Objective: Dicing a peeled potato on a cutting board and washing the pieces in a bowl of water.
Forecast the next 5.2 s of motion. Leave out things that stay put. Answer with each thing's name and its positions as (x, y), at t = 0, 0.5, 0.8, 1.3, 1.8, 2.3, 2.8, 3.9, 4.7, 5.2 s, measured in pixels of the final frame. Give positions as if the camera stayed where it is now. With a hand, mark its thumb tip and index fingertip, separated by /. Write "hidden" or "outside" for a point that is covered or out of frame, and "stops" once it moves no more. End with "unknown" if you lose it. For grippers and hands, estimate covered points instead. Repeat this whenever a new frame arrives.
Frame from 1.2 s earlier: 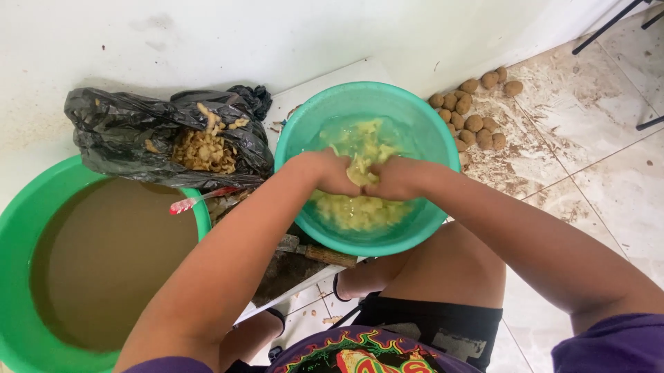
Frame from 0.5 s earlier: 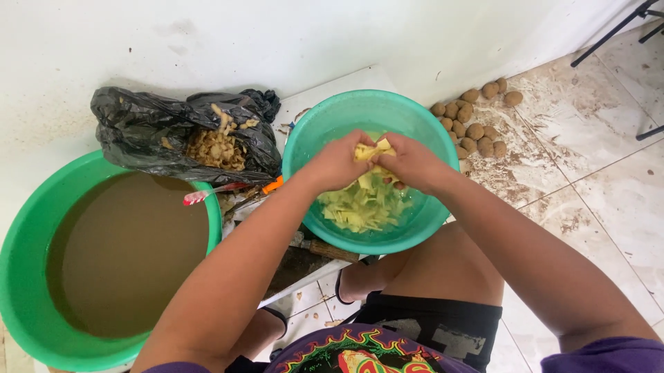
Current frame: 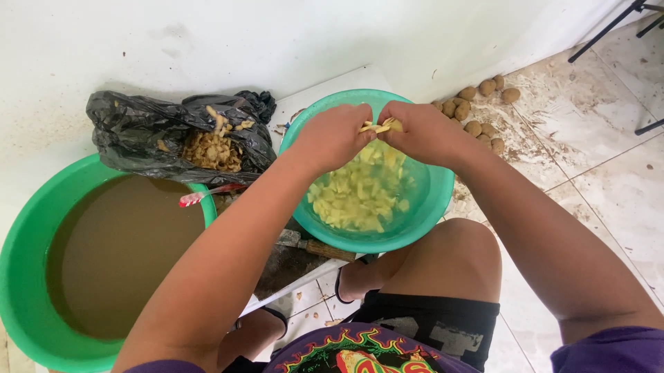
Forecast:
diced yellow potato pieces: (380, 128) (368, 150) (363, 182) (359, 185) (356, 179) (366, 102) (374, 90) (381, 110) (365, 166) (364, 194)
left hand: (370, 133)/(365, 128) (361, 148)/(347, 149) (348, 170)/(347, 159) (354, 197)/(345, 176) (358, 165)/(351, 167) (370, 101)/(369, 91) (375, 91)/(376, 78) (371, 105)/(377, 98) (352, 164)/(352, 160) (350, 174)/(356, 150)
right hand: (386, 132)/(383, 128) (384, 147)/(380, 146) (373, 169)/(365, 149) (362, 183)/(369, 185) (356, 164)/(354, 180) (380, 91)/(371, 113) (386, 77)/(374, 100) (374, 94)/(373, 109) (380, 165)/(377, 156) (364, 180)/(361, 149)

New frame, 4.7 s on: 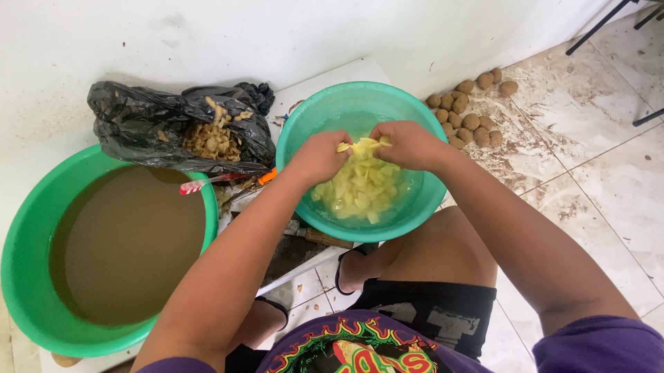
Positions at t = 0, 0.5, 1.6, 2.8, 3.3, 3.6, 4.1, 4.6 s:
diced yellow potato pieces: (362, 152) (362, 182) (357, 156) (360, 180) (360, 182) stops
left hand: (350, 152)/(350, 148) (348, 163)/(354, 140) (345, 163)/(351, 150) (340, 165)/(349, 150) (350, 174)/(347, 147) (347, 143)/(343, 152) (345, 167)/(343, 161) (338, 156)/(337, 155)
right hand: (377, 152)/(375, 144) (362, 168)/(359, 138) (362, 159)/(366, 150) (363, 158)/(367, 136) (372, 166)/(368, 149) (379, 131)/(386, 135) (388, 155)/(391, 155) (393, 146)/(403, 148)

